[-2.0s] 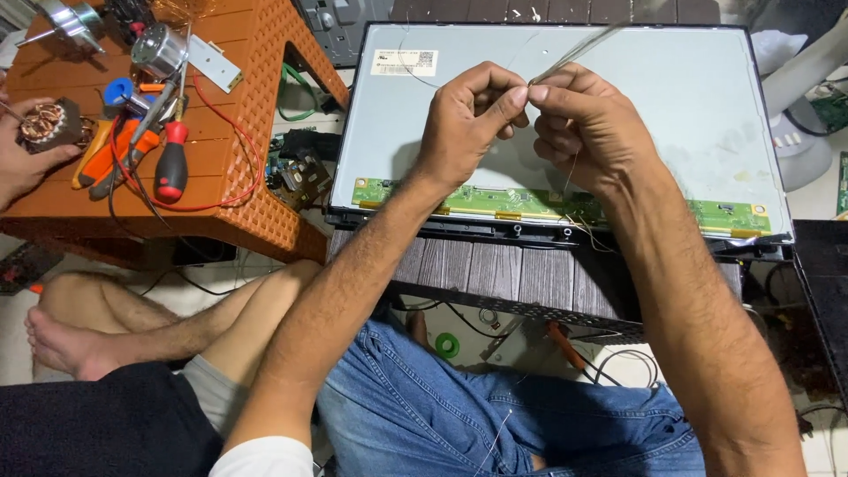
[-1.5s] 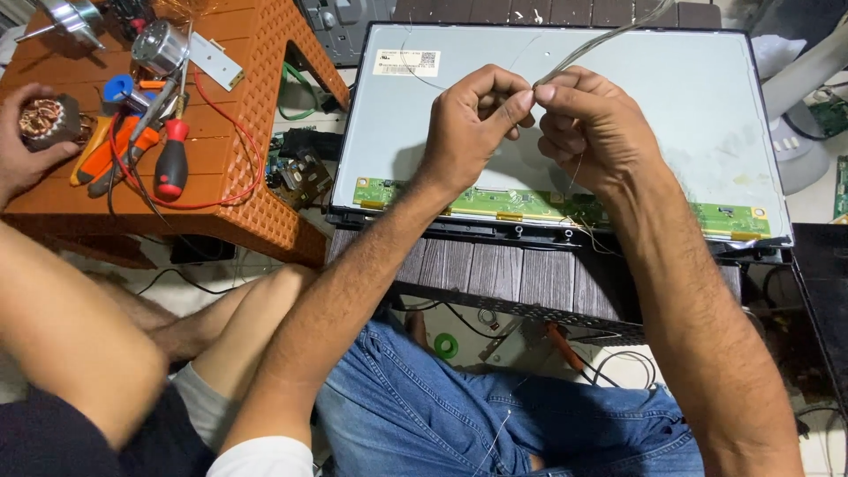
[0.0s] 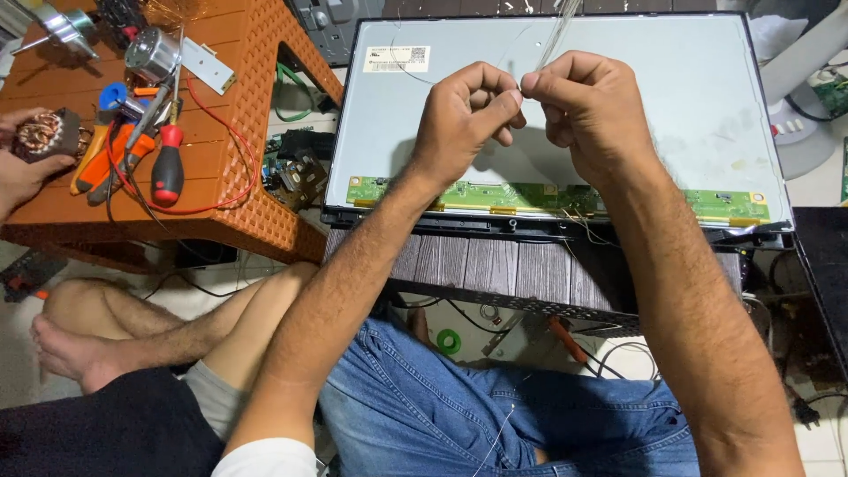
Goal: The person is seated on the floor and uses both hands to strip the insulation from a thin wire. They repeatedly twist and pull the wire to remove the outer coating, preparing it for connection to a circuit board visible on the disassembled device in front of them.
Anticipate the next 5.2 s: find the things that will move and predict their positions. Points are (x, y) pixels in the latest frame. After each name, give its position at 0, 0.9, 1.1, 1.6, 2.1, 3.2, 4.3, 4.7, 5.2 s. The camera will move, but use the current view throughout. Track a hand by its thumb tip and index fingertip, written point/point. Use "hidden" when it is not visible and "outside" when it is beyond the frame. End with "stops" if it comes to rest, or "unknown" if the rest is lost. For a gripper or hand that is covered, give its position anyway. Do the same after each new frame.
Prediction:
grey multi-wire cable bundle: (542, 62) (530, 73) (529, 71) (525, 72) (518, 83) (513, 98) (518, 110) stops
left hand: (519, 96)/(518, 102) (507, 85)/(514, 86) (505, 84)/(514, 83) (509, 87)/(516, 85) (506, 87)/(512, 89) (508, 96)/(510, 124) (511, 106)/(502, 115) (512, 110)/(508, 113) (515, 116)/(512, 120)
right hand: (522, 79)/(544, 94) (515, 97)/(519, 99) (519, 92)/(524, 99) (521, 93)/(525, 96) (518, 91)/(523, 96) (513, 86)/(530, 93) (518, 99)/(525, 111) (517, 100)/(524, 123) (514, 107)/(520, 126)

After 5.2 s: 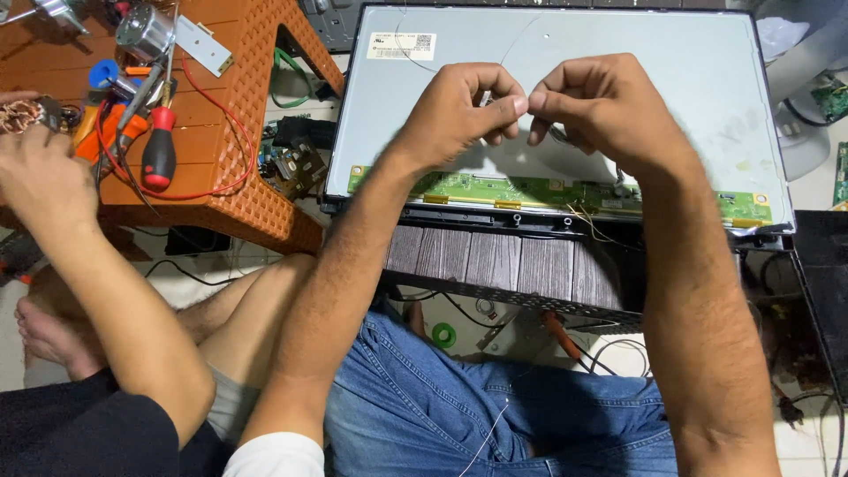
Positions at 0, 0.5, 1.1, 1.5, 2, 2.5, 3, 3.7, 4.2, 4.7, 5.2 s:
grey multi-wire cable bundle: (533, 106) (559, 101) (551, 74) (459, 11) (567, 51) (577, 55) (541, 53) (548, 57) (551, 50) (557, 60) (559, 59)
left hand: (528, 107)/(524, 111) (523, 75)/(527, 84) (516, 65)/(516, 74) (443, 20)/(456, 26) (514, 61)/(518, 69) (534, 95)/(535, 99) (524, 81)/(522, 83) (520, 83)/(515, 86) (528, 80)/(527, 92) (528, 85)/(524, 90) (531, 95)/(526, 104)
right hand: (527, 98)/(531, 118) (534, 94)/(533, 109) (529, 79)/(529, 101) (503, 144)/(500, 147) (542, 50)/(543, 58) (548, 55)/(551, 67) (522, 86)/(530, 95) (520, 88)/(524, 97) (530, 84)/(534, 91) (532, 70)/(553, 102) (538, 68)/(555, 96)

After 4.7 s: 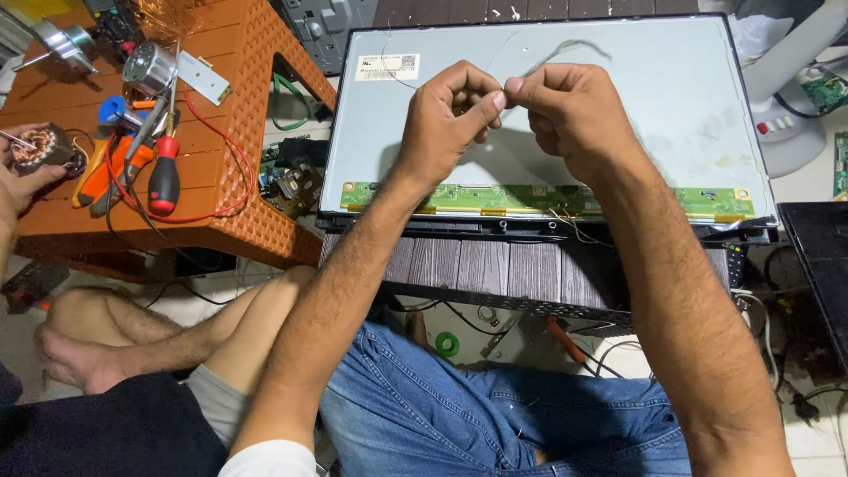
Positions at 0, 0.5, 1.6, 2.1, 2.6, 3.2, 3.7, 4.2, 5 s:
left hand: (503, 97)/(499, 101) (507, 106)/(503, 114) (507, 103)/(507, 116) (506, 104)/(493, 123) (510, 100)/(496, 122) (506, 98)/(503, 114) (513, 101)/(506, 120) stops
right hand: (507, 83)/(528, 111) (512, 80)/(530, 105) (515, 77)/(524, 92) (514, 84)/(524, 98) (514, 85)/(526, 96) (512, 83)/(520, 93) (515, 86)/(522, 93) (512, 80)/(518, 89) (517, 78)/(524, 86)

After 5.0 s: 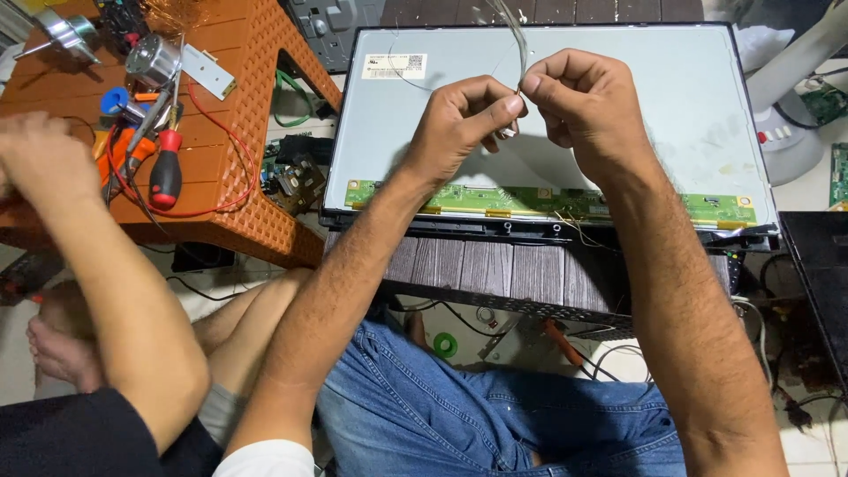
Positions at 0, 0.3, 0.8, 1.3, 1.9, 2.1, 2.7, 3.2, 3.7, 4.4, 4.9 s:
left hand: (518, 102)/(516, 119) (519, 105)/(507, 114) (518, 104)/(504, 111) (515, 95)/(505, 106) (511, 93)/(506, 107) (509, 95)/(500, 109) (497, 110)/(490, 116) (514, 102)/(525, 115) (516, 106)/(498, 122) (516, 105)/(514, 106) (517, 108)/(506, 112)
right hand: (524, 80)/(531, 89) (520, 84)/(527, 92) (519, 92)/(529, 98) (520, 88)/(527, 91) (521, 86)/(530, 89) (518, 90)/(523, 90) (509, 96)/(523, 106) (523, 85)/(534, 95) (516, 88)/(526, 97) stops

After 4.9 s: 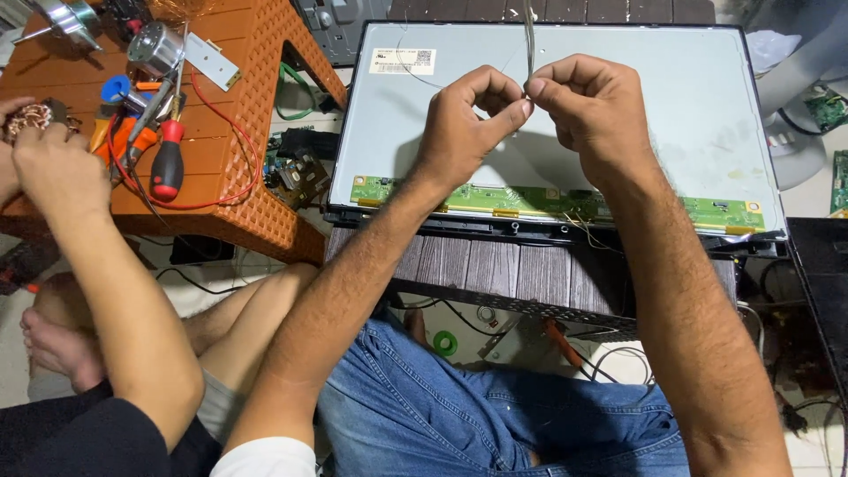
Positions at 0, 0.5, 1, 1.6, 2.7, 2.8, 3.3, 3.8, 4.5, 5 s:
left hand: (530, 105)/(519, 109) (532, 104)/(529, 118) (534, 108)/(513, 119) (531, 101)/(518, 118) (531, 105)/(507, 116) (533, 106)/(509, 116) (533, 104)/(527, 120) (527, 105)/(505, 122) (523, 94)/(527, 117) (527, 99)/(513, 118)

